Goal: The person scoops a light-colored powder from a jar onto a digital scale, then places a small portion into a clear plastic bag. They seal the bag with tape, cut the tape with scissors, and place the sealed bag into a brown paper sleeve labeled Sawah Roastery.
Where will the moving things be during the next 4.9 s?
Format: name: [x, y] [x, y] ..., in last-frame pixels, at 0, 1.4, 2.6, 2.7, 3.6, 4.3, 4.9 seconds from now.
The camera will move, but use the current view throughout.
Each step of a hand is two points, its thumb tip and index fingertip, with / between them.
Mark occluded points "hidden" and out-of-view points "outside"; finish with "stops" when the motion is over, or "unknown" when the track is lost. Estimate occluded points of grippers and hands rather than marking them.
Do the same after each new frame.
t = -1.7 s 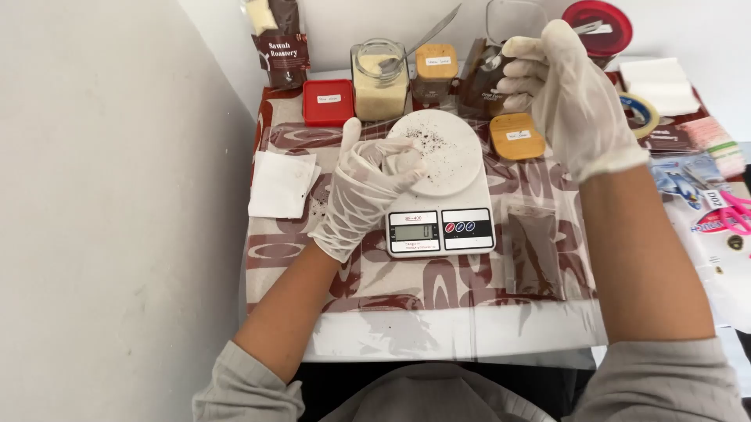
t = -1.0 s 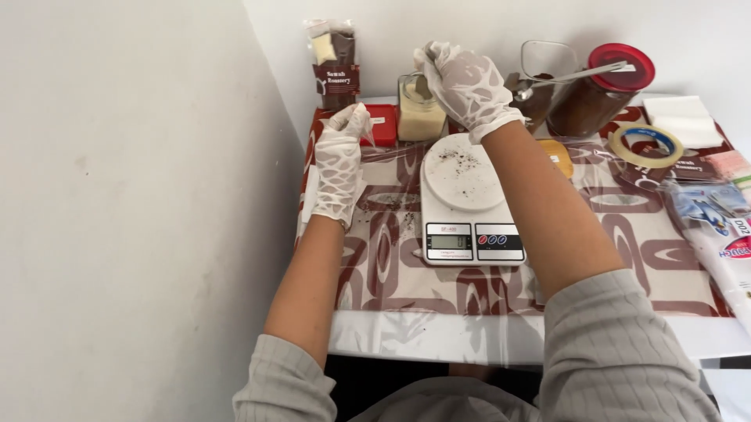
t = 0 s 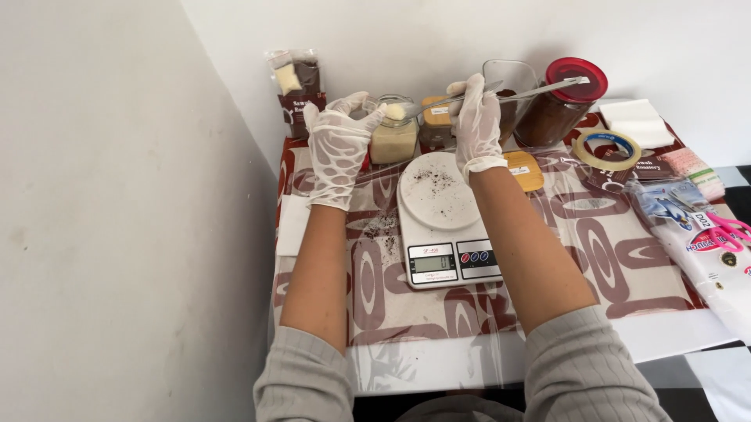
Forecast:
metal spoon: [441, 102] [432, 55] [436, 88] [443, 89] [460, 62] [404, 75] [407, 88]
small clear plastic bag: [368, 115] [381, 105] [368, 101] [367, 98] [377, 104] [385, 104] [367, 100]
left hand: [387, 111]/[369, 100] [409, 104]/[393, 91] [394, 98]/[379, 87] [394, 97]/[378, 85] [388, 98]/[365, 83] [407, 99]/[397, 96] [382, 90]/[379, 77]
right hand: [472, 82]/[451, 92] [463, 19]/[448, 34] [467, 60]/[444, 76] [479, 63]/[452, 80] [500, 31]/[478, 54] [402, 22]/[422, 37] [407, 59]/[404, 80]

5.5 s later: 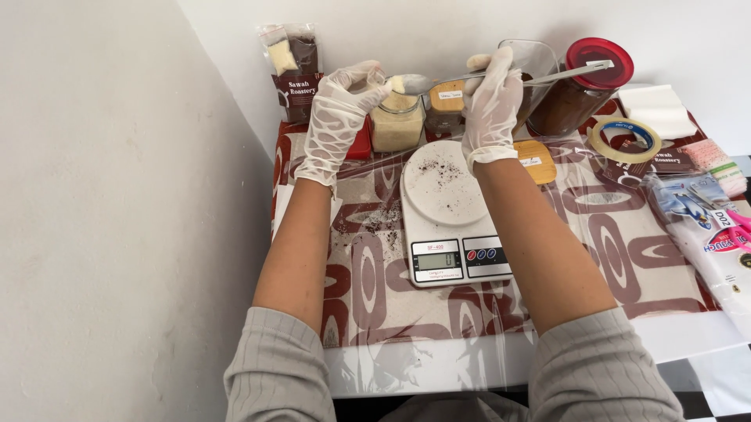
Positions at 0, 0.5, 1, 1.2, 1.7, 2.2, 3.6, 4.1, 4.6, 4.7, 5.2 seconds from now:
metal spoon: [455, 79] [479, 50] [406, 59] [444, 24] [440, 82] stops
small clear plastic bag: [367, 87] [379, 84] [387, 85] [371, 83] [358, 95] [407, 136] [482, 213] [487, 216] [512, 213] [507, 218] [527, 211]
left hand: [389, 83]/[385, 72] [410, 89]/[396, 78] [414, 93]/[396, 79] [398, 75]/[387, 67] [346, 60]/[376, 64] [392, 107]/[415, 81] [485, 195]/[481, 189] [488, 198]/[487, 195] [506, 194]/[494, 182] [519, 200]/[504, 189] [529, 189]/[524, 177]
right hand: [504, 49]/[473, 65] [521, 15]/[498, 40] outside/[454, 7] [460, 11]/[471, 11] [443, 76]/[438, 102] [432, 133]/[431, 121] [486, 196]/[490, 192] [494, 207]/[500, 206] [521, 197]/[514, 196] [509, 201]/[507, 197] [537, 185]/[532, 178]

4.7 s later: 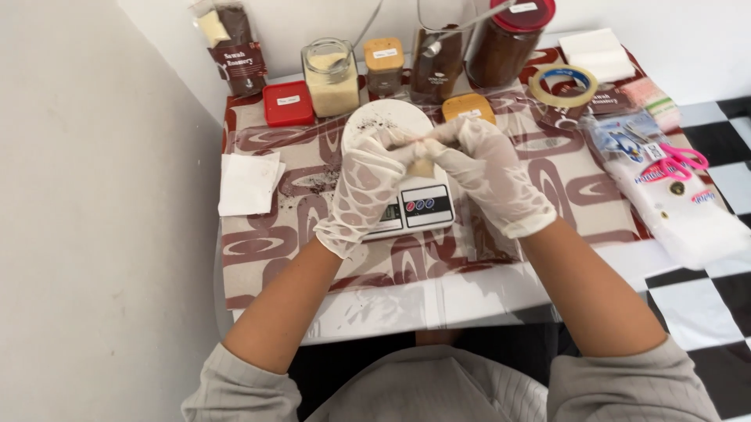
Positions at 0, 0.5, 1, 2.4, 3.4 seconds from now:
small clear plastic bag: [421, 162] [438, 152] [435, 142] [518, 178] [480, 180]
left hand: [435, 145]/[427, 137] [441, 132]/[437, 121] [441, 123]/[433, 119] [464, 150]/[461, 146] [465, 176]/[459, 157]
right hand: [418, 143]/[418, 140] [444, 125]/[440, 120] [443, 115]/[443, 115] [515, 154]/[510, 149] [584, 130]/[580, 113]

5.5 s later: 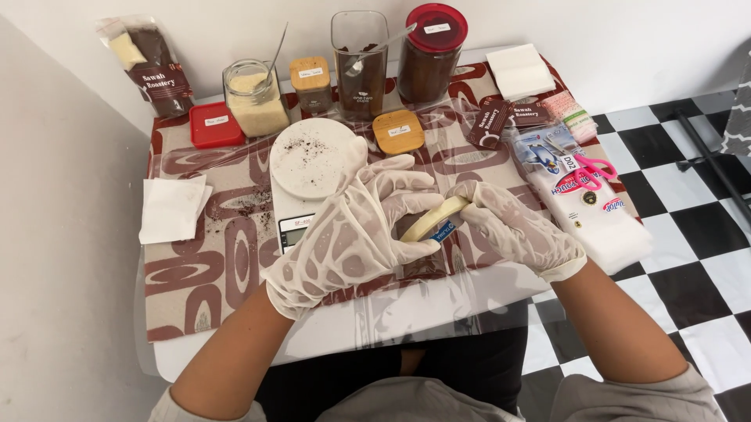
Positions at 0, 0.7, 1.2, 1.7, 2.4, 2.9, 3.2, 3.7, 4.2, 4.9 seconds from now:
roll of tape: [434, 220] [426, 220] [421, 233] [426, 225] [414, 183] [414, 192] [404, 210] [411, 189] [415, 202] [410, 200]
left hand: [435, 245]/[437, 201] [426, 246]/[419, 219] [376, 174]/[391, 191] [406, 202]/[406, 212] [405, 145]/[409, 151] [402, 151]/[400, 163] [407, 144]/[397, 137] [316, 120]/[333, 88] [298, 128]/[367, 114] [394, 162]/[380, 135]
right hand: [468, 220]/[453, 207] [466, 213]/[446, 205] [461, 220]/[442, 208] [451, 194]/[428, 199] [405, 213]/[440, 153] [401, 185]/[406, 155] [407, 177]/[401, 172] [413, 166]/[410, 163] [415, 171]/[411, 174] [404, 184]/[401, 168]

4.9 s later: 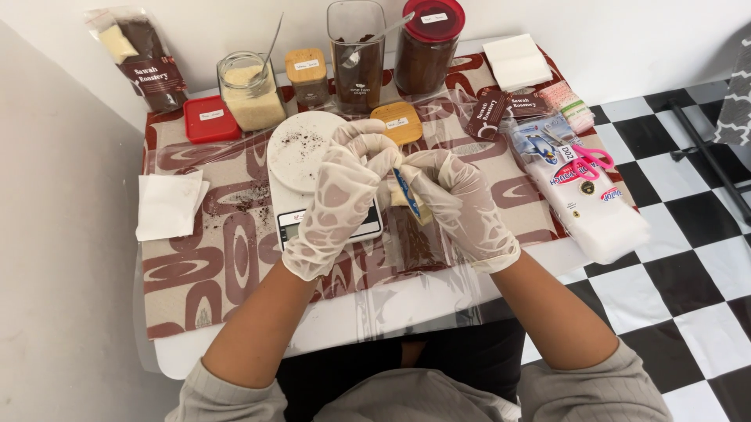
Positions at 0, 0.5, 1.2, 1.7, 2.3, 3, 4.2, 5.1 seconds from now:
roll of tape: [410, 192] [399, 176] [405, 194] [392, 174] [404, 170] [447, 185] [384, 180] [418, 198]
pink-handled scissors: [577, 157] [577, 157] [577, 157] [577, 157] [577, 157] hidden [589, 146] [479, 170]
left hand: [393, 154]/[378, 127] [406, 152]/[404, 153] [419, 171]/[407, 147] [326, 119]/[320, 98] [437, 167]/[387, 118] [471, 158]/[465, 167] [350, 150]/[372, 138] [434, 133]/[432, 137]
right hand: [403, 176]/[400, 160] [441, 132]/[445, 103] [422, 138]/[426, 137] [418, 137]/[421, 145] [418, 141]/[421, 159] [555, 89]/[521, 92] [597, 153]/[621, 165] [517, 167]/[526, 155]

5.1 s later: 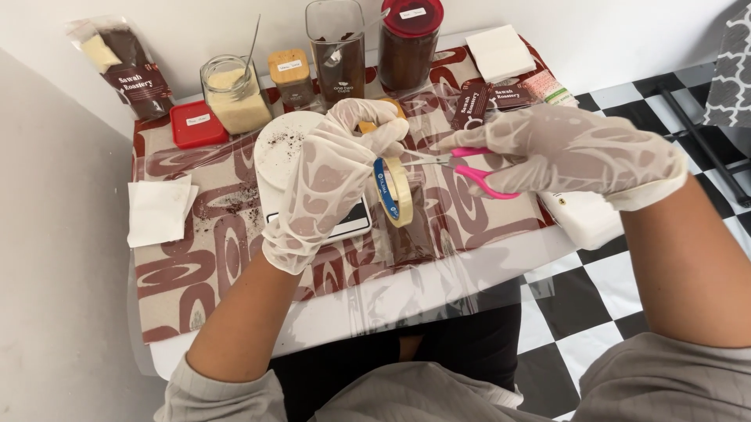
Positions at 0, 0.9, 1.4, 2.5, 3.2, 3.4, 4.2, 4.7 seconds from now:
roll of tape: [393, 191] [406, 198] [406, 198] [407, 203] [415, 202] [412, 198] [395, 205] [403, 207]
pink-handled scissors: [455, 162] [455, 159] [480, 174] [457, 184] stops
left hand: [405, 126]/[404, 131] [418, 135]/[414, 136] [412, 134]/[410, 128] [430, 148]/[426, 136] [420, 160]/[419, 141] [408, 172]/[405, 151] [428, 155]/[402, 88] [372, 104]/[391, 67]
right hand: [493, 157]/[500, 144] [474, 171]/[462, 155] [461, 183]/[464, 158] [427, 138]/[424, 137] [454, 133]/[454, 122] [457, 131]/[459, 122] [434, 197]/[445, 213] [435, 216]/[426, 222]

